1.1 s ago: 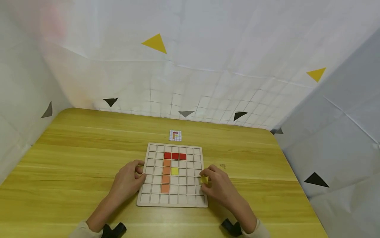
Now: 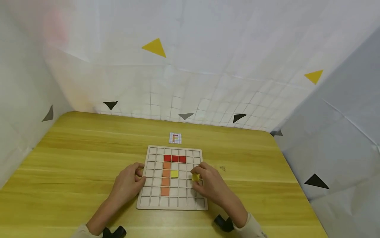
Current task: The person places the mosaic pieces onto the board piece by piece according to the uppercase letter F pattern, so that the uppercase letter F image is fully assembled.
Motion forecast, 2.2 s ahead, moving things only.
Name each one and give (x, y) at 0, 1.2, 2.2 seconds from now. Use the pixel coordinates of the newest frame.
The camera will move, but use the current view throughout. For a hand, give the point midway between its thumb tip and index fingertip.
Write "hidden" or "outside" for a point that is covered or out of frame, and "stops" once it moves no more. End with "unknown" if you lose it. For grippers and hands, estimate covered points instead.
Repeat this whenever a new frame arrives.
yellow square mosaic tile: (195, 177) (186, 174) (182, 175)
right hand: (197, 179) (188, 176) (185, 176)

